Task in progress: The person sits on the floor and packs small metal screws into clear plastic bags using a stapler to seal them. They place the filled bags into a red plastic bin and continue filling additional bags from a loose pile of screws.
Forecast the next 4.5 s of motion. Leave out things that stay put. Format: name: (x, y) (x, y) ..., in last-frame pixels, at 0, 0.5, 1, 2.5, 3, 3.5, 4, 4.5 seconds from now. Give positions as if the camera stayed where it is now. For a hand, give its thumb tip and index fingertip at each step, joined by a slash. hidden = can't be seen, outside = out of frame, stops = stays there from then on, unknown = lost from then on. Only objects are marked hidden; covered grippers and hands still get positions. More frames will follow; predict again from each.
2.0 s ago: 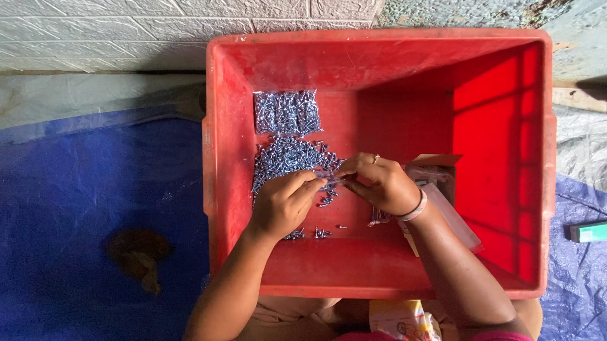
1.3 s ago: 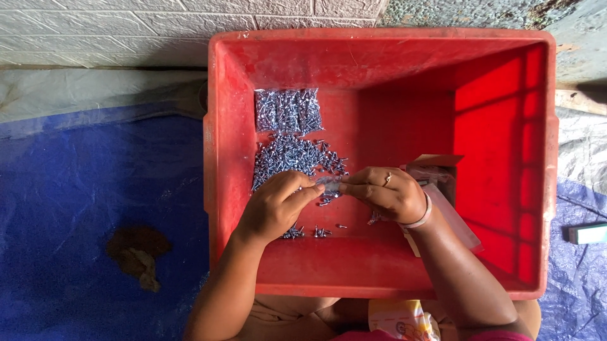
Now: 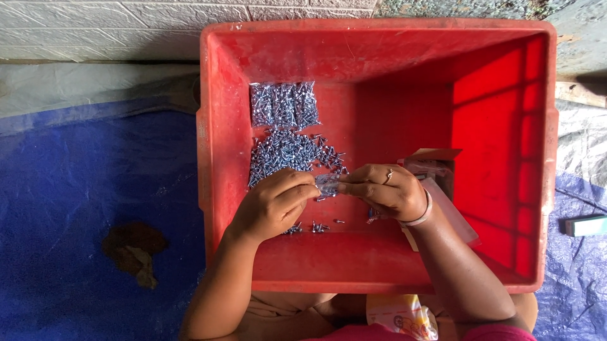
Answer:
left hand: (307, 188)/(317, 194) (309, 180)/(315, 181) (314, 191)/(315, 195) (310, 189)/(317, 192) (308, 188)/(313, 193) (310, 185)/(317, 182) stops
right hand: (350, 188)/(341, 191) (346, 185)/(340, 186) (353, 196)/(341, 193) (360, 183)/(349, 193) (359, 183)/(348, 193) (356, 183)/(343, 191) (344, 197)/(340, 186) (334, 180)/(335, 174)

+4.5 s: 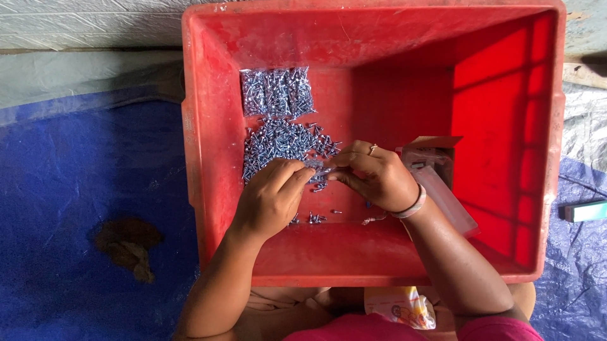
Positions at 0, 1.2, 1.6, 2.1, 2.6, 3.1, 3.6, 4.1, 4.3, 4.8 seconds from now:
clear plastic bag of screws: (319, 170) (317, 170) (320, 170) (324, 170) (325, 172) (326, 177) (336, 184) (348, 190) (352, 185) (347, 163)
blue and metal stapler: hidden hidden hidden hidden hidden (371, 198) (370, 180) (369, 151) (383, 146) (387, 144)
left hand: (304, 176)/(312, 174) (301, 175)/(310, 172) (313, 180)/(313, 174) (317, 176)/(320, 172) (313, 170)/(316, 172) (315, 173)/(319, 174) (324, 178)/(328, 182) (337, 188)/(338, 188) (343, 178)/(342, 180) (336, 162)/(335, 169)
right hand: (329, 174)/(330, 167) (330, 170)/(329, 171) (336, 172)/(334, 173) (335, 171)/(333, 173) (335, 175)/(335, 172) (366, 176)/(376, 180) (366, 177)/(370, 183) (363, 152)/(358, 146) (380, 150)/(361, 135) (366, 163)/(375, 143)

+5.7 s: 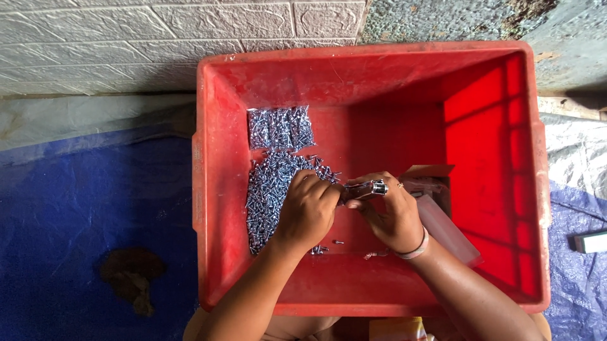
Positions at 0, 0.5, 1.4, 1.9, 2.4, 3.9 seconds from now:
clear plastic bag of screws: (341, 194) (343, 196) (345, 195) (351, 192) (354, 191) (342, 194)
blue and metal stapler: (365, 189) (367, 193) (371, 189) (379, 179) (391, 187) (366, 188)
right hand: (349, 201)/(357, 185) (349, 200)/(360, 196) (351, 201)/(364, 197) (363, 195)/(374, 171) (369, 195)/(377, 188) (347, 202)/(360, 185)

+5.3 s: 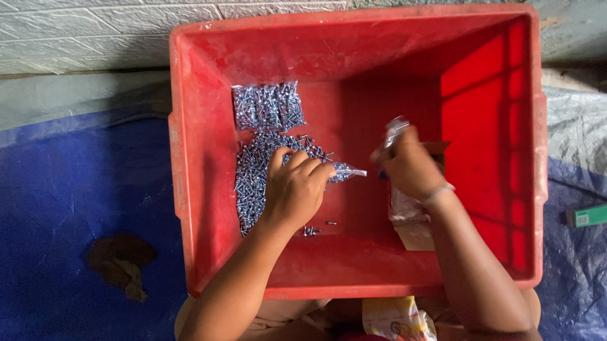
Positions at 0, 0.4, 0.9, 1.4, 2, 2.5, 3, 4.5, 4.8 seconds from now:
clear plastic bag of screws: (342, 172) (344, 177) (345, 179) (346, 181) (350, 184) (354, 215) (342, 166) (349, 171) (352, 174)
blue and metal stapler: (392, 140) (371, 216) (365, 222) (366, 223) (376, 210) stops
left hand: (329, 171)/(331, 171) (332, 174)/(332, 175) (333, 179)/(333, 177) (334, 181)/(334, 180) (337, 182)/(338, 183) (346, 185)/(352, 194) (338, 159)/(339, 148) (364, 201)/(349, 183) (367, 201)/(361, 184)
right hand: (374, 157)/(381, 146) (357, 218)/(361, 198) (352, 221)/(357, 204) (350, 218)/(356, 203) (355, 213)/(368, 209) (365, 227)/(337, 212) (334, 182)/(336, 168) (338, 171)/(340, 153) (343, 154)/(343, 153)

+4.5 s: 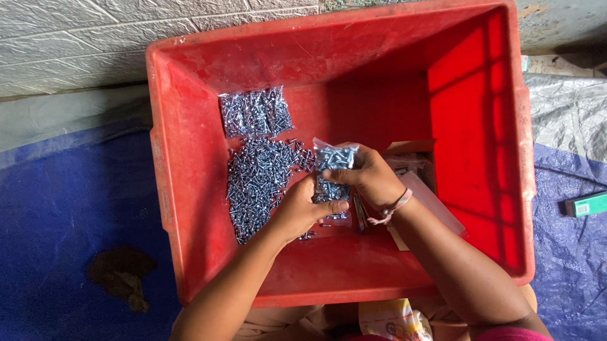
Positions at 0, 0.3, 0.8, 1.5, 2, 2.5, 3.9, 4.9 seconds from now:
clear plastic bag of screws: (333, 174) (336, 177) (331, 171) (336, 177) (335, 166) (333, 168) (327, 166) (333, 162)
left hand: (348, 204)/(335, 185) (351, 204)/(346, 187) (334, 183)/(338, 191) (349, 192)/(340, 197) (337, 181)/(338, 184) (346, 200)/(340, 187) (341, 189)/(331, 175) (340, 181)/(338, 175)
right hand: (320, 176)/(324, 157) (326, 158)/(327, 157) (327, 180)/(323, 143) (323, 166)/(327, 139) (325, 169)/(327, 156) (329, 148)/(326, 150) (327, 166)/(329, 142) (338, 147)/(338, 137)

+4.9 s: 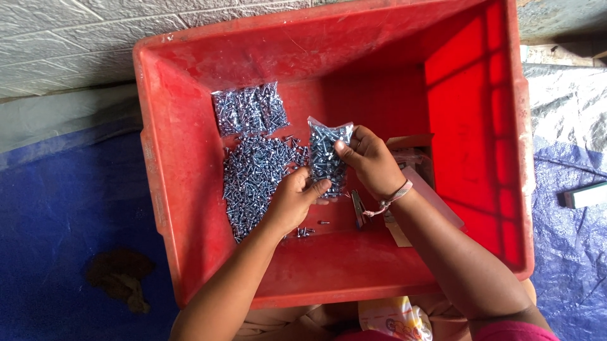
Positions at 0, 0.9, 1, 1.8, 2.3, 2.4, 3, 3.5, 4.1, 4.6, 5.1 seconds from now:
clear plastic bag of screws: (328, 159) (318, 123) (315, 120) (298, 108) (294, 104) (294, 103) stops
left hand: (336, 179)/(333, 173) (317, 138)/(303, 129) (317, 141)/(299, 124) (279, 125)/(279, 113) (284, 125)/(287, 119) (285, 128)/(284, 129) (272, 115)/(271, 117) (270, 116)/(270, 112) (276, 128)/(272, 115) (280, 134)/(275, 114) (307, 179)/(299, 152)
right hand: (333, 144)/(333, 133) (316, 115)/(321, 103) (313, 111)/(317, 100) (293, 96)/(305, 88) (286, 99)/(285, 94) (286, 99)/(270, 92) (282, 111)/(263, 96) (273, 108)/(261, 96) (277, 116)/(270, 101) (287, 125)/(273, 105) (314, 180)/(299, 151)

